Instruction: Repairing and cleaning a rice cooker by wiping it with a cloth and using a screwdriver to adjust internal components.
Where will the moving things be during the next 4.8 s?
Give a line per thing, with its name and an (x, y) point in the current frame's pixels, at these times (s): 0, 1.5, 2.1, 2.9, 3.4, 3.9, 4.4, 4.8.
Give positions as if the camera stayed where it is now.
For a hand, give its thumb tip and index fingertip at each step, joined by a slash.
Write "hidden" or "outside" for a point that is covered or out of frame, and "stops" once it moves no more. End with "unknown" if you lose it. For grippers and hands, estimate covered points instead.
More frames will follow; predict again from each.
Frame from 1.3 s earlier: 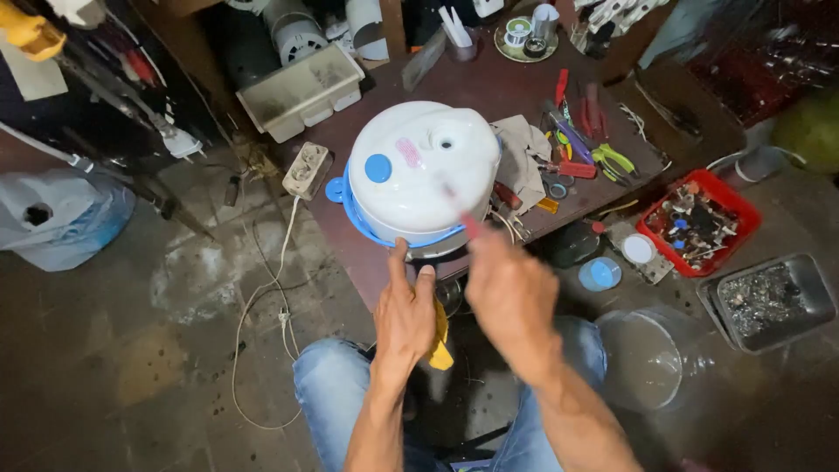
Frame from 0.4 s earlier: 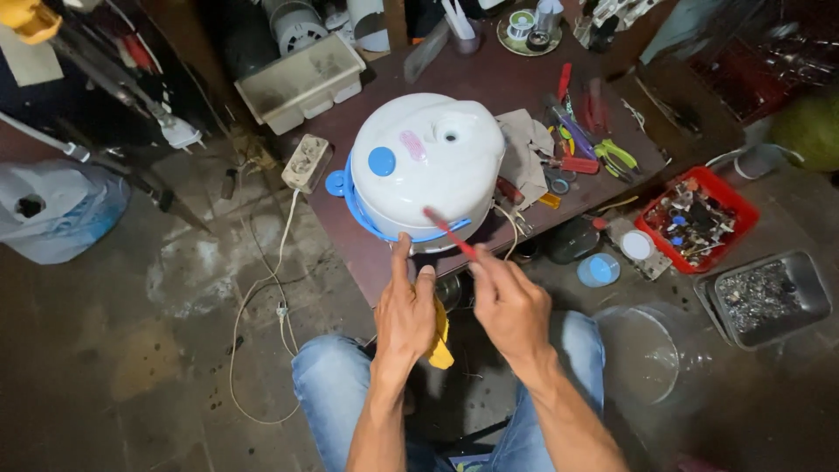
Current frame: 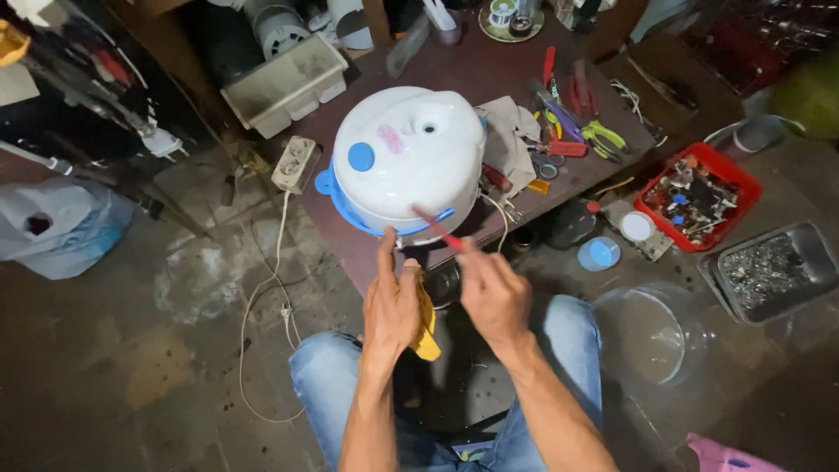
red toothbrush: (442, 232) (454, 201) (582, 176) (531, 113) stops
yellow cloth: (426, 328) (442, 322) (416, 336) (435, 337) (367, 298) (387, 258) (376, 262) (377, 259)
beige rag: (509, 142) (509, 142) (509, 142) (498, 127) (532, 73) (402, 149) (324, 106) (351, 162)
left hand: (412, 266)/(393, 230) (427, 264)/(394, 228) (393, 297)/(395, 283) (419, 319)/(427, 315) (327, 276)/(346, 291) (410, 230)/(323, 191) (398, 227)/(319, 182) (397, 240)/(325, 196)
right hand: (464, 256)/(461, 245) (483, 232)/(474, 223) (598, 216)/(596, 190) (511, 141)/(499, 123) (558, 64)/(553, 62) (428, 186)/(401, 161) (350, 113)/(356, 92) (328, 196)/(320, 185)

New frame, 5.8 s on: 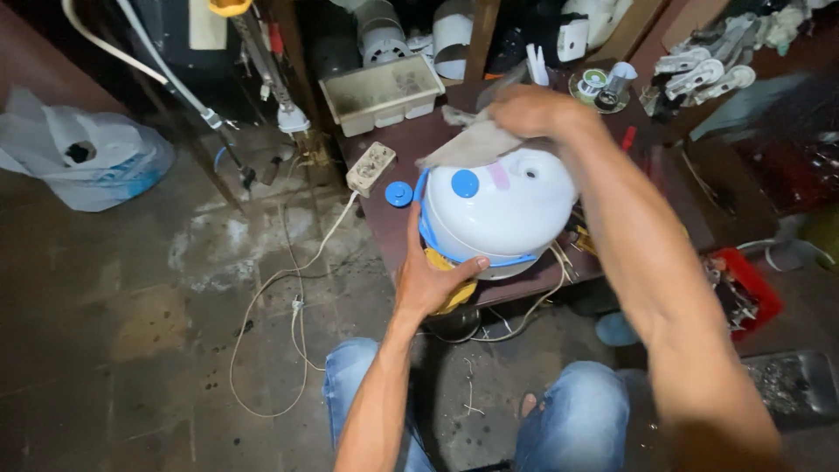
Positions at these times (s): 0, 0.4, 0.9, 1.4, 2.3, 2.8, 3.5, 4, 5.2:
beige rag: (472, 138) (480, 148) (473, 228) (480, 239) (446, 195) (583, 209) (581, 186) (596, 222) (526, 235)
left hand: (482, 261)/(415, 200) (496, 263)/(421, 195) (494, 262)/(421, 203) (485, 272)/(422, 199) (501, 266)/(428, 200) (504, 265)/(433, 198) (507, 267)/(433, 199) (492, 265)/(435, 199) (501, 265)/(431, 200)
right hand: (489, 108)/(489, 108) (517, 154)/(490, 141) (472, 205)/(461, 198) (478, 280)/(484, 268) (442, 137)/(453, 146) (619, 176)/(592, 156) (594, 157)/(569, 160) (579, 160)/(569, 175) (522, 213)/(518, 170)

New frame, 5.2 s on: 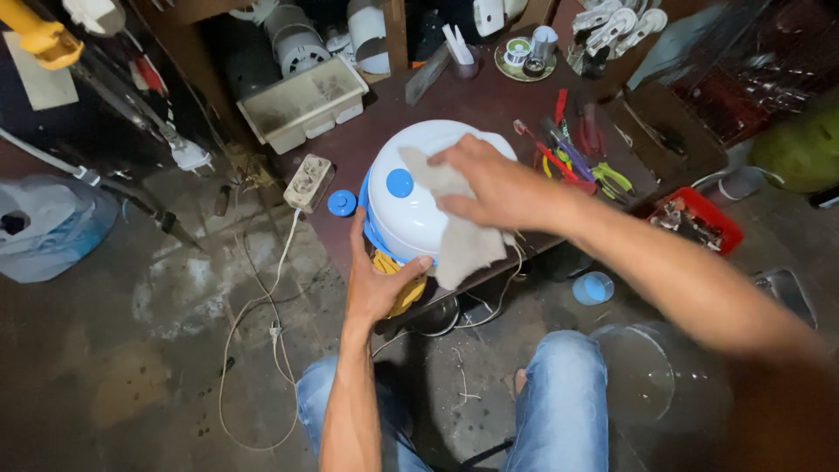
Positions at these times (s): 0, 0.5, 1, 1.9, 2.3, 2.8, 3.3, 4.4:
white and blue rice cooker: (438, 195) (443, 195) (447, 198) (427, 193) (428, 193) (424, 185) (426, 182) (422, 202)
yellow cloth: (401, 285) (407, 284) (413, 283) (394, 282) (392, 282) (388, 279) (396, 266) (393, 271)
beige rag: (459, 223) (452, 212) (497, 140) (475, 266) (479, 241) (435, 239) (501, 197) (476, 202)
left hand: (435, 260)/(360, 206) (439, 259)/(363, 206) (438, 260)/(363, 205) (376, 229)/(363, 212) (377, 229)/(366, 212) (388, 234)/(359, 215) (360, 219)/(346, 197) (386, 198)/(349, 180)
right hand: (446, 204)/(434, 161) (456, 233)/(426, 225) (510, 121)/(497, 131) (488, 260)/(485, 250) (480, 248)/(486, 245) (443, 253)/(438, 244) (533, 154)/(530, 137) (477, 140)/(473, 138)

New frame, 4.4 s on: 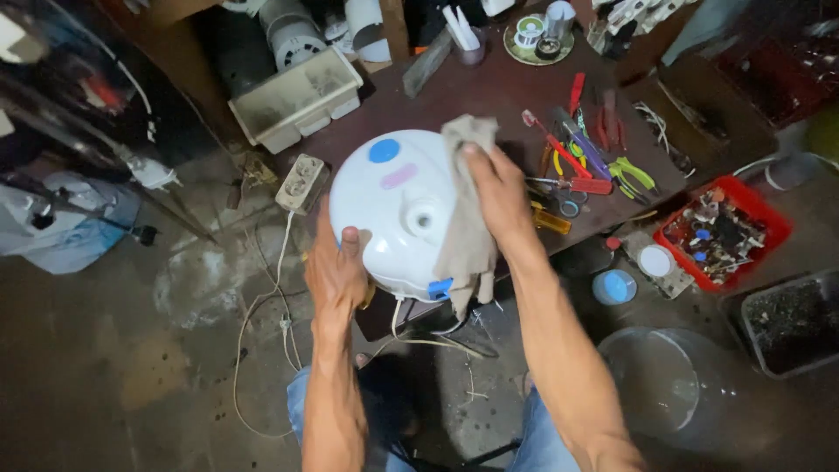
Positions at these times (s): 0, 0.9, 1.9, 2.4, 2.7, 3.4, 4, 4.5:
white and blue rice cooker: (404, 214) (415, 200) stops
yellow cloth: (366, 294) (361, 298) (401, 344) (497, 442) (443, 412) (458, 412) (467, 430) (455, 408)
beige rag: (468, 210) (444, 241) (557, 156) stops
left hand: (350, 220)/(325, 192) (335, 270)/(334, 198) (364, 335)/(374, 318) (409, 461)/(407, 348) (427, 366)/(437, 373) (349, 377)/(428, 344) (395, 422)/(393, 379) (416, 399)/(414, 389)
right hand: (463, 145)/(463, 140) (387, 264)/(359, 253) (412, 373)/(413, 331) (466, 411)/(460, 392) (499, 430)/(470, 317) (503, 403)/(503, 343) (474, 447)/(467, 433) (515, 407)/(511, 381)

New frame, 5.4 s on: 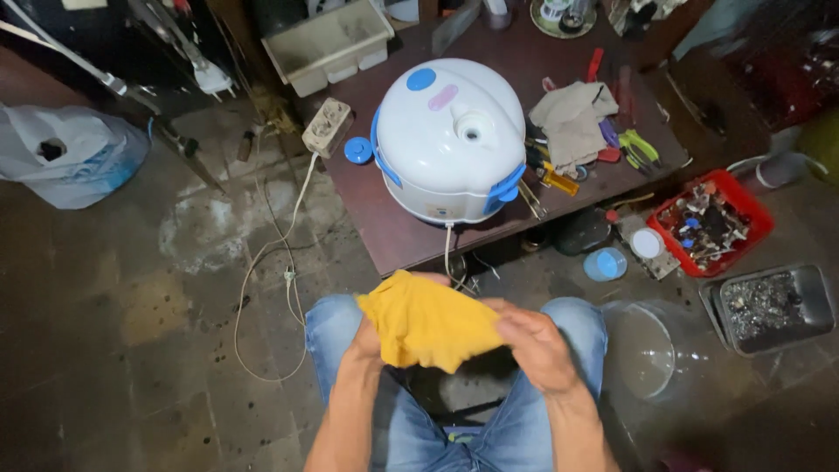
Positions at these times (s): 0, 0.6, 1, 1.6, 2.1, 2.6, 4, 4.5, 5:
yellow cloth: (427, 321) (446, 109) (446, 121) (408, 107) (484, 106) (476, 119) (461, 94) (499, 157) (501, 191)
left hand: (411, 275)/(425, 272) (364, 131)/(368, 137) (370, 125)/(384, 140) (373, 121)/(381, 112) (371, 122)/(376, 111) (372, 121)/(377, 112) (375, 125)/(380, 115) (376, 119)/(382, 105) (376, 119)/(384, 101)
right hand: (498, 325)/(481, 320) (437, 86)/(463, 50) (401, 157)/(397, 107) (378, 77)/(406, 84) (481, 71)/(484, 51) (464, 123)/(471, 89) (461, 69)/(476, 56) (499, 200)/(470, 177) (502, 218)/(473, 200)

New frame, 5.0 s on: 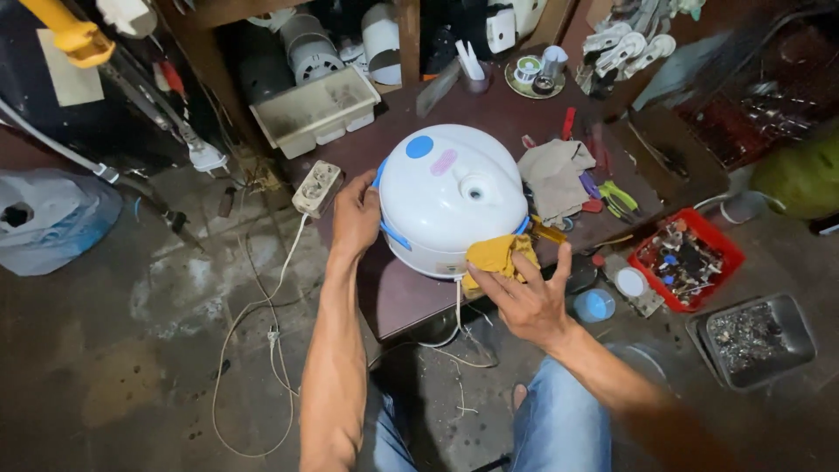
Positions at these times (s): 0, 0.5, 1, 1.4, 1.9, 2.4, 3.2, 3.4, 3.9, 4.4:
yellow cloth: (499, 260) (437, 257) (510, 205) (505, 216) (454, 160) (504, 175) (391, 205) (453, 226) (418, 192) (575, 185)
left hand: (368, 188)/(375, 170) (370, 189)/(374, 171) (371, 188)/(376, 172) (370, 186)/(375, 169) (370, 189)/(376, 169) (369, 188)/(376, 169) (378, 185)/(386, 175) (370, 188)/(378, 168) (371, 188)/(375, 169) (477, 217)/(475, 161)
right hand: (503, 287)/(472, 268) (450, 281)/(427, 256) (515, 164)/(508, 141) (524, 186)/(526, 158) (441, 119)/(439, 118) (511, 167)/(490, 144) (400, 237)/(370, 212) (456, 251)/(439, 214) (415, 156)/(416, 148) (603, 157)/(617, 122)

